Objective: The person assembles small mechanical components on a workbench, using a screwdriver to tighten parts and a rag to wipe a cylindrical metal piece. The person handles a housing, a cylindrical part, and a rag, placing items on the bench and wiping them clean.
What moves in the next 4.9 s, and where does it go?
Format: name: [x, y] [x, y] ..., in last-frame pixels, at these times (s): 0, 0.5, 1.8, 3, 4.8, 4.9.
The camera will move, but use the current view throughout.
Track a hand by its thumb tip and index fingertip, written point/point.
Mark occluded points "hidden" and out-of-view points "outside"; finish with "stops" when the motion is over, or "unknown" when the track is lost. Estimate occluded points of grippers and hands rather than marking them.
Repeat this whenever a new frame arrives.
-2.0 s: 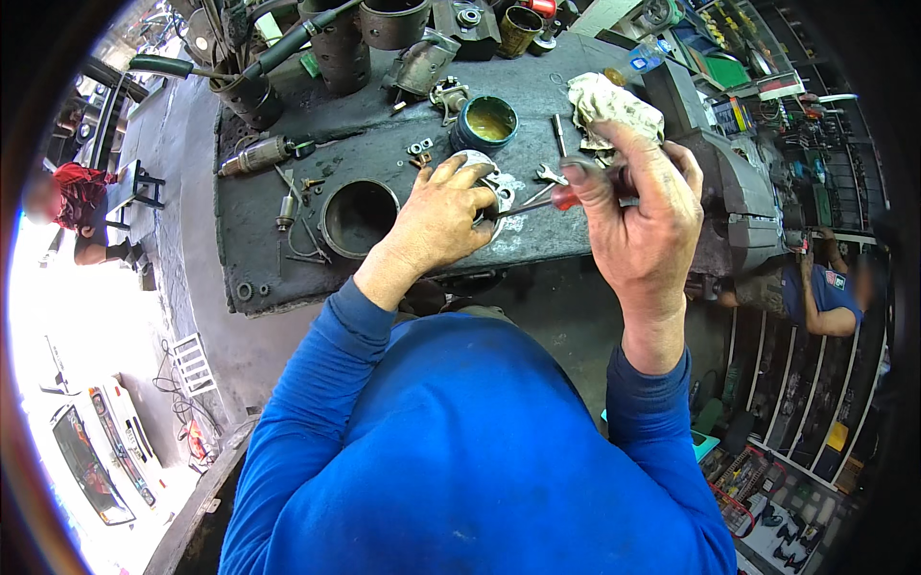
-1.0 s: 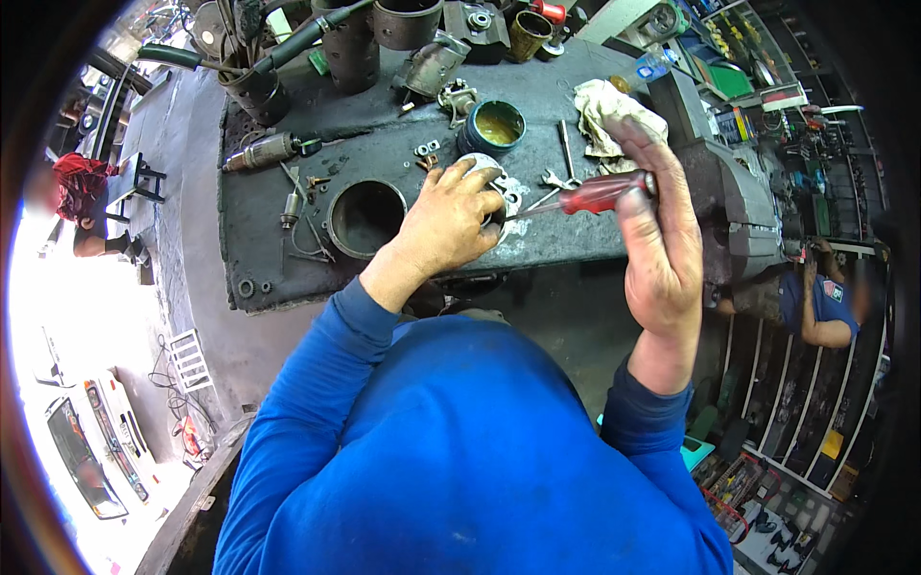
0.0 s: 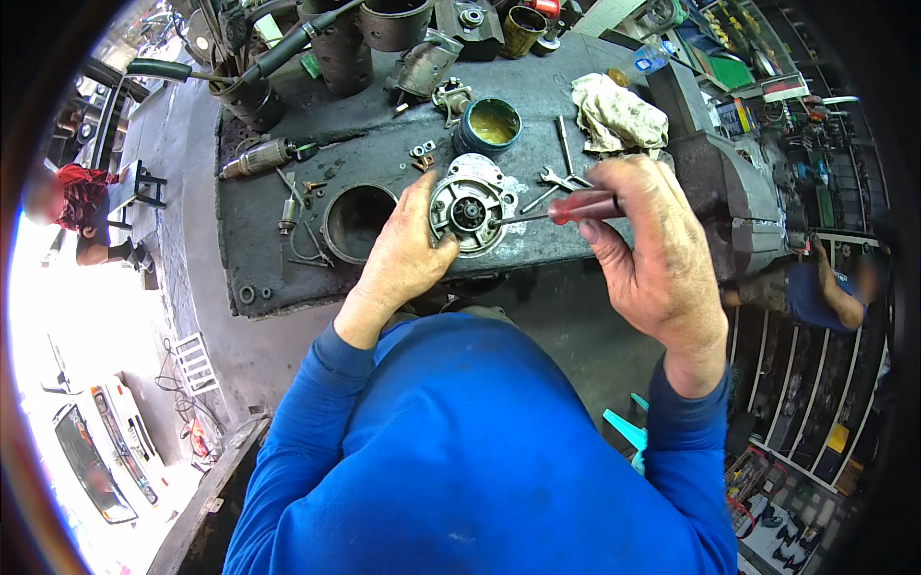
red-handled screwdriver: [564, 211] [556, 208] [472, 196] [485, 177] [466, 165] [451, 183]
left hand: [448, 234]/[429, 169] [451, 236]/[428, 181] [449, 210]/[443, 191] [438, 192]/[430, 166] [452, 212]/[449, 199] [451, 211]/[448, 198]
right hand: [577, 210]/[600, 174] [576, 217]/[595, 181] [500, 182]/[525, 154] [495, 136]/[497, 96] [488, 144]/[475, 58] [473, 150]/[447, 77]

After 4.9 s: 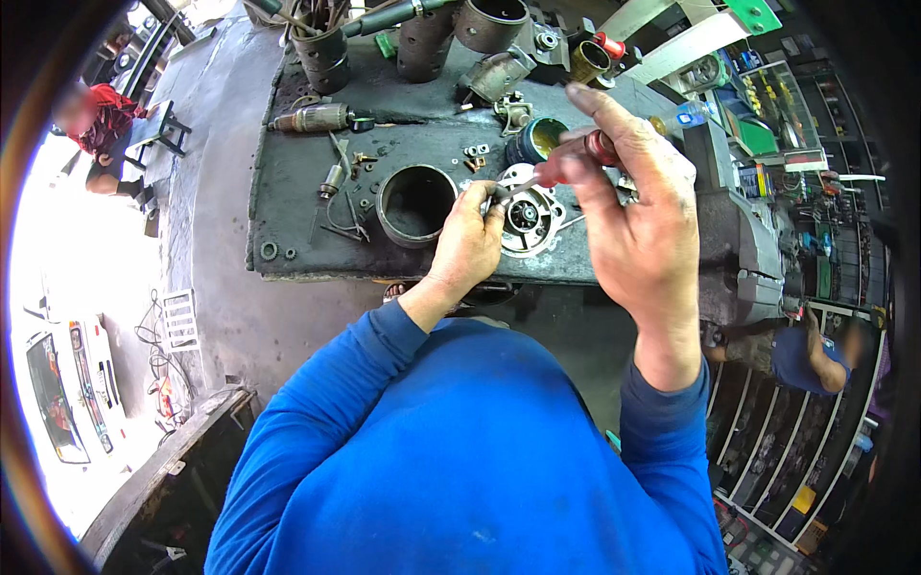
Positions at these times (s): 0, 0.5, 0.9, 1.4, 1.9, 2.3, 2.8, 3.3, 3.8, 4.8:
red-handled screwdriver: [553, 172] [556, 171] [551, 170] [555, 164] [564, 168] [566, 164] [559, 164] [555, 166] [565, 157] [552, 171]
left hand: [499, 209]/[498, 196] [500, 205]/[499, 194] [499, 205]/[498, 192] [499, 205]/[499, 190] [499, 206]/[498, 192] [498, 202]/[497, 187] [496, 210]/[493, 172] [494, 222]/[475, 160] [495, 220]/[477, 163] [499, 222]/[486, 172]
right hand: [577, 151]/[575, 86] [567, 147]/[565, 97] [563, 142]/[568, 92] [583, 141]/[591, 64] [575, 127]/[603, 76] [598, 139]/[615, 69] [573, 140]/[585, 84] [574, 143]/[582, 91] [583, 131]/[599, 75] [564, 167]/[584, 130]

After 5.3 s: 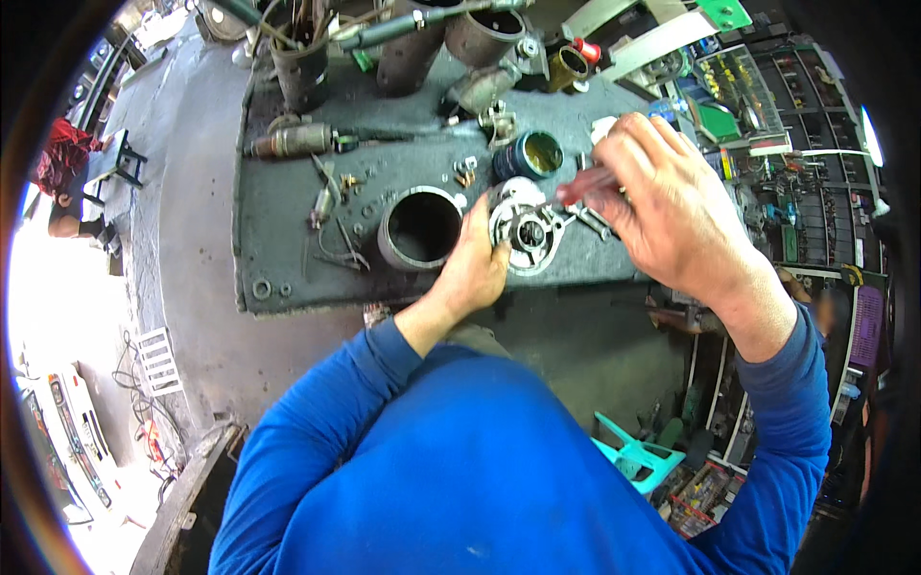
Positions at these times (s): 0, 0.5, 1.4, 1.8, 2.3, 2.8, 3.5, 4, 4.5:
red-handled screwdriver: [570, 191] [615, 184] [595, 208] stops
cast aluminium starter housing: [525, 229] [533, 229] [523, 234] [528, 235] [563, 183] [469, 201] [460, 206] stops
left hand: [506, 243]/[481, 194] [497, 249]/[471, 198] [454, 230]/[503, 221] [489, 208]/[514, 199] [571, 226]/[526, 139] [459, 241]/[433, 148] [449, 251]/[405, 177] [442, 248]/[399, 193] [437, 267]/[382, 196]
right hand: [585, 202]/[608, 177] [616, 174]/[649, 174] [602, 198]/[612, 178] [593, 228]/[600, 206] [595, 202]/[585, 181] [525, 173]/[499, 167] [505, 175]/[482, 165] [494, 174]/[471, 170] [533, 191]/[509, 176]

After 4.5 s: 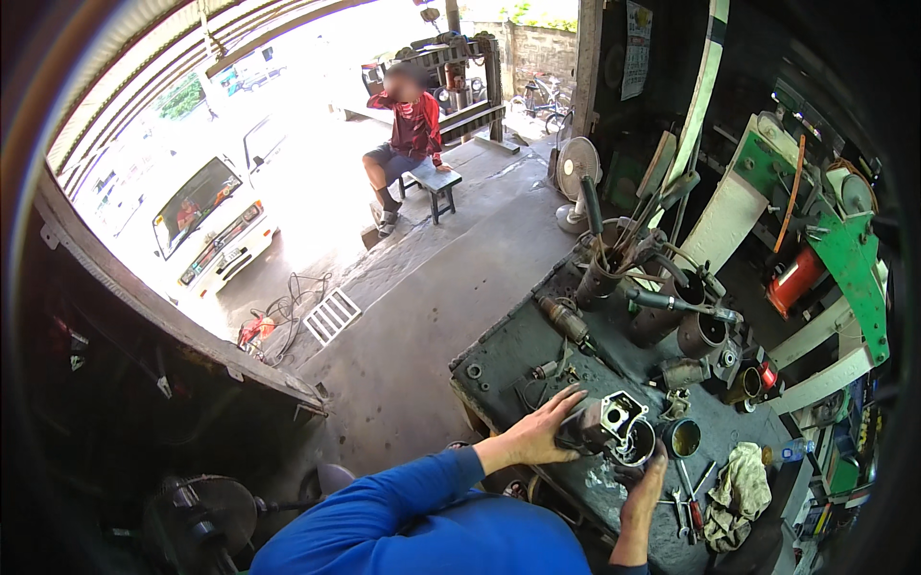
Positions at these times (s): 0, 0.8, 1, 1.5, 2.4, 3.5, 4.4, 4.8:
dirty off-white rag: [737, 494] [737, 494] [737, 494] [737, 494] [778, 483] [384, 467] [399, 472] [416, 460]
left hand: [572, 455]/[583, 391] [432, 378]/[441, 361] [459, 374]/[470, 357] [482, 394]/[492, 376] [511, 499]/[512, 469] [369, 457]/[386, 454] [401, 528]/[396, 500] [404, 455]/[432, 449]
right hand: [661, 458]/[656, 442] [493, 503]/[511, 500] [497, 530]/[515, 528] [649, 545]/[679, 539] [794, 493]/[801, 481] [376, 497]/[373, 489] [425, 455]/[414, 454] [409, 501]/[410, 469]

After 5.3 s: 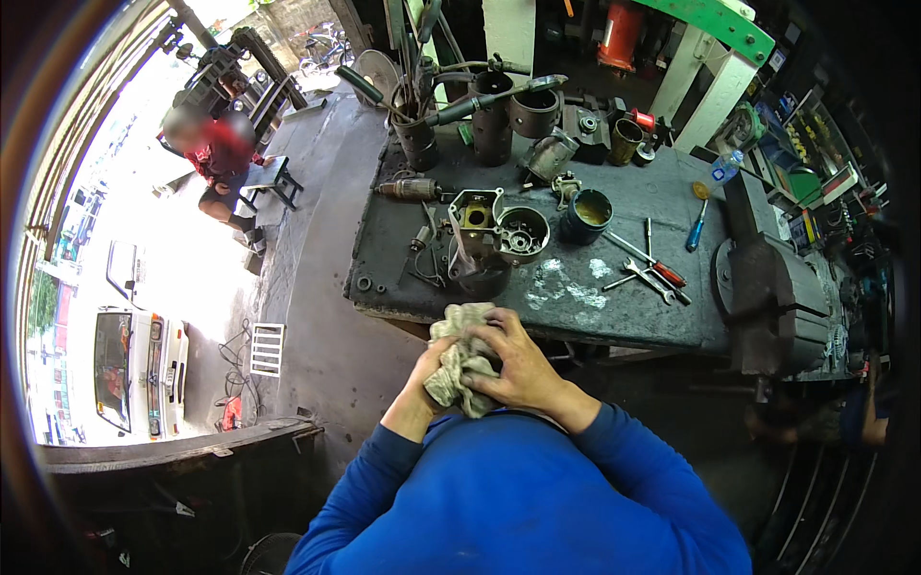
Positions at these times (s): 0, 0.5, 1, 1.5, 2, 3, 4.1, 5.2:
dirty off-white rag: [460, 359] [611, 361] [672, 252] [682, 255] stops
hollow cylindrical motor casing with wire leads: [548, 155] [548, 155] [548, 155] [543, 162] [565, 156] [608, 312] [596, 276] [595, 277]
left hand: [454, 332]/[478, 332] [495, 366]/[519, 330] [404, 249]/[389, 231] [403, 425]/[383, 416] [444, 404]/[425, 390] [618, 340]/[611, 287] [598, 302]/[595, 284] [571, 301]/[561, 287]
right hand: [468, 378]/[470, 331] [655, 350]/[650, 337] [697, 236]/[723, 226] [558, 174]/[542, 128] [577, 177]/[571, 137] [631, 341]/[626, 316] [614, 280]/[612, 264] [607, 274]/[606, 255]

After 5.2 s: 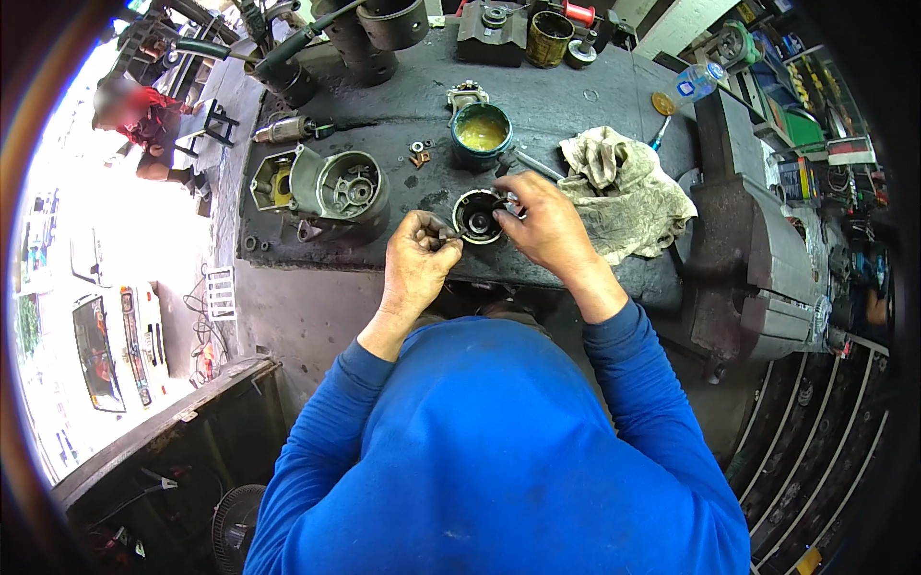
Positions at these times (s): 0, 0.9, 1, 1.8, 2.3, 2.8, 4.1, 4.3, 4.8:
dirty off-white rag: [626, 191] [626, 191] [626, 191] [626, 191] [626, 191] [618, 195] [385, 465] [415, 483] [536, 458]
metal armature rotor with shaft: [286, 129] [286, 129] [286, 129] [300, 132] [225, 143] [164, 307] [447, 368] [480, 376] hidden
left hand: [456, 245]/[443, 228] [376, 334]/[365, 286] [350, 323]/[339, 283] [305, 133]/[312, 119] [237, 144]/[222, 128] [139, 338]/[134, 288] [451, 405]/[465, 375] [411, 392]/[429, 355] [513, 388]/[551, 366]
right hand: [501, 212]/[501, 188] [586, 269]/[590, 255] [591, 269]/[594, 256] [540, 374]/[553, 367] [574, 328]/[588, 323] [629, 161]/[635, 159] [452, 416]/[475, 357] [478, 415]/[471, 376] [534, 407]/[528, 362]

